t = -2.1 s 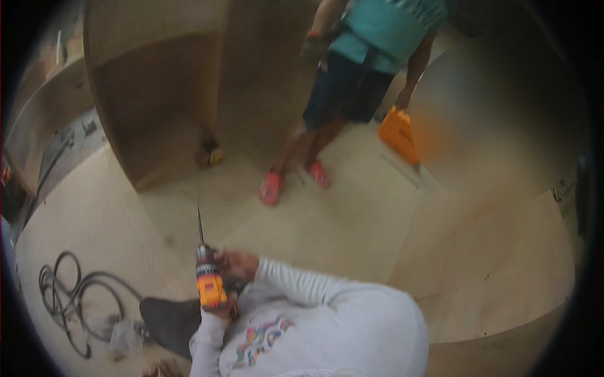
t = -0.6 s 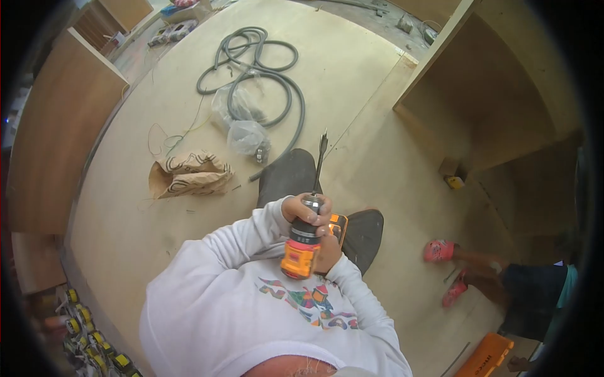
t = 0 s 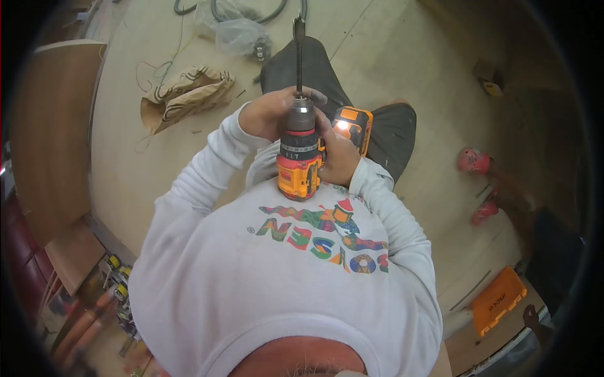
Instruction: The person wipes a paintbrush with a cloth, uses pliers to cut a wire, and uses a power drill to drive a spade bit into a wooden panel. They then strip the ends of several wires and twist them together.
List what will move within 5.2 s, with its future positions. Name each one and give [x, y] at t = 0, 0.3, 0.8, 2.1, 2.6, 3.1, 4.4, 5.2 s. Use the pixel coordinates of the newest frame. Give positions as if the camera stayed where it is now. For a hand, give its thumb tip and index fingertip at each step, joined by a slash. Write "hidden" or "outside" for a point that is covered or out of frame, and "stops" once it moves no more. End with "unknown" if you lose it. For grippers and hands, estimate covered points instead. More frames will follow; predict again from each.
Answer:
left hand: [298, 102]/[323, 100] [281, 76]/[302, 86] [276, 82]/[291, 88] [276, 121]/[290, 108] [266, 101]/[280, 75] [207, 85]/[252, 77] [237, 100]/[253, 84] [306, 128]/[300, 120]

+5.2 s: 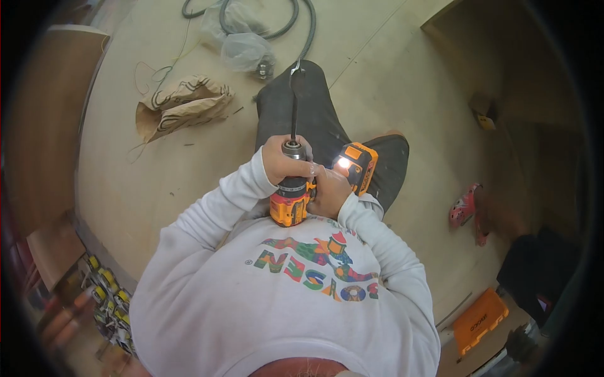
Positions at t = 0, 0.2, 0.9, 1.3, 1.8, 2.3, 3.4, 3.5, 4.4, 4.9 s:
orange cordless drill with spade bit: [291, 200] [291, 201] [289, 203] [293, 209] [290, 205] [292, 210] [292, 211] [293, 210] [295, 183] [328, 145]
left hand: [313, 168]/[307, 158] [310, 170]/[306, 160] [305, 172]/[302, 163] [307, 178]/[304, 167] [306, 175]/[302, 166] [307, 178]/[302, 171] [310, 183]/[303, 177] [311, 184]/[303, 177] [259, 144]/[260, 124] [293, 123]/[299, 96]
right hand: [307, 193]/[312, 172] [306, 196]/[311, 174] [305, 197]/[307, 178] [307, 205]/[302, 176] [302, 201]/[303, 175] [305, 203]/[304, 180] [306, 204]/[309, 185] [306, 205]/[307, 185] [303, 192]/[322, 155] [311, 167]/[317, 151]

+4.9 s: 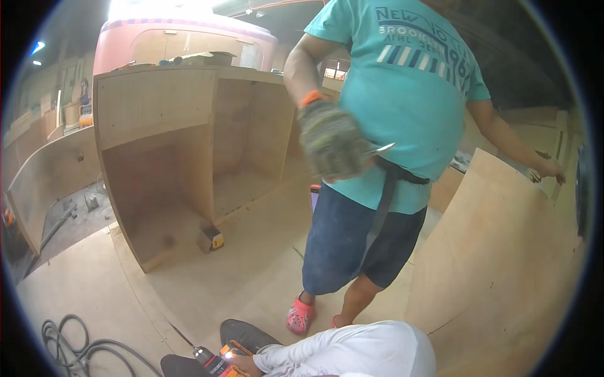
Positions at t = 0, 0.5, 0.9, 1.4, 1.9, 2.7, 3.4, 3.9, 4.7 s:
orange cordless drill with spade bit: [217, 365] [227, 356] [237, 349] [232, 345] [256, 355] [245, 359] [281, 363] [286, 355] [249, 354]
left hand: outside/[189, 374] outside [212, 376]/[183, 367] [260, 370]/[243, 343] [266, 358]/[248, 340] [269, 373]/[259, 352] [280, 370]/[263, 349] outside/[260, 358] outside/[246, 368]
right hand: [229, 376]/[222, 371] [227, 353]/[219, 354] [238, 366]/[228, 358] [228, 322]/[215, 317] [236, 330]/[226, 327] [221, 324]/[221, 324] [256, 331]/[259, 330] [266, 323]/[271, 323] [282, 358]/[271, 355]

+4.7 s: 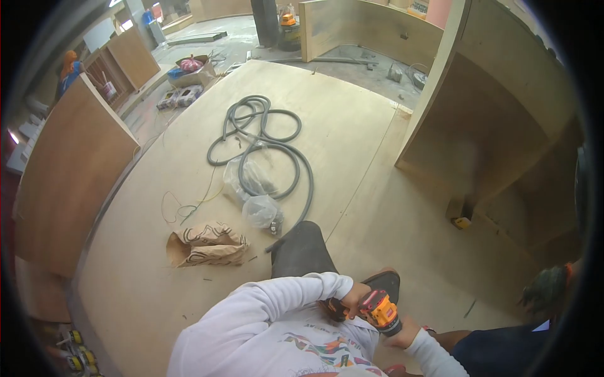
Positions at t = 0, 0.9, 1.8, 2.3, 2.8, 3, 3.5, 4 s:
orange cordless drill with spade bit: [379, 311] [393, 303] [393, 293] [398, 301] [405, 297] [414, 297] [424, 294] [471, 264]
left hand: [348, 314]/[359, 309] [374, 307]/[380, 290] [386, 331]/[386, 318] [410, 325]/[410, 327] [394, 329]/[396, 326] [388, 304]/[404, 281] [406, 294]/[428, 287] [461, 287]/[474, 264]
right hand: [383, 344]/[382, 332] [381, 331]/[382, 325] [390, 324]/[391, 324] [389, 330]/[391, 327] [401, 324]/[402, 326] [404, 322]/[404, 324] [419, 335]/[432, 324] outside

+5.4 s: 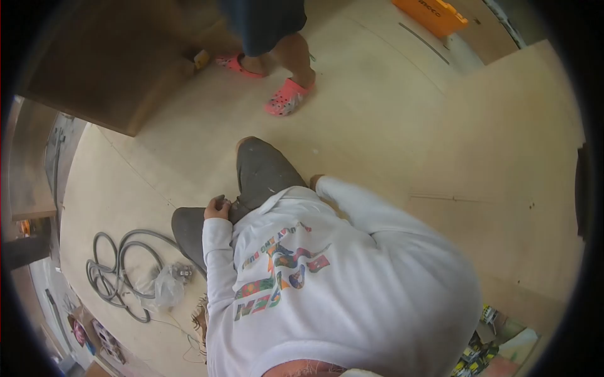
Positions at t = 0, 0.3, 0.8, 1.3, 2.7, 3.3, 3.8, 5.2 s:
bunch of red, green and yellow wires: [187, 345] [187, 345] [187, 345] [187, 345] [187, 345] [187, 345] [187, 345] [161, 330]
short green wire piece: [295, 61] [295, 61] [295, 61] [295, 61] [293, 51] hidden hidden [132, 226]
left hand: [227, 200]/[222, 195] [229, 199]/[224, 194] [224, 205]/[219, 200] [218, 207]/[213, 201] [210, 193]/[206, 194] [198, 308]/[192, 305] outside [165, 319]/[161, 324]
right hand: [312, 192]/[315, 188] [312, 195]/[313, 190] [316, 176]/[316, 170] [292, 166]/[293, 160] [302, 61]/[303, 57] [260, 132]/[261, 129] [255, 137]/[252, 131] [144, 222]/[140, 221]

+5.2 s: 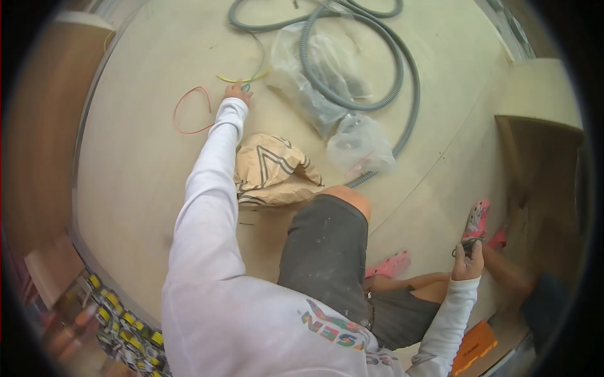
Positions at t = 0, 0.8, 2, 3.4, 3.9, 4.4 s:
bunch of red, green and yellow wires: [236, 87] [221, 92] [454, 146] [453, 160] [462, 187] [465, 170]
short green wire piece: [469, 243] [488, 242] hidden hidden hidden hidden
left hand: [251, 92]/[240, 79] [240, 92]/[239, 92] [466, 87]/[460, 103] [492, 138]/[485, 147] [457, 187]/[454, 174] [475, 148]/[468, 144]
right hand: [460, 244]/[464, 240] [451, 223]/[453, 218] [442, 171]/[452, 151] [438, 161]/[439, 163] [468, 173]/[476, 169] [466, 157]/[462, 152]

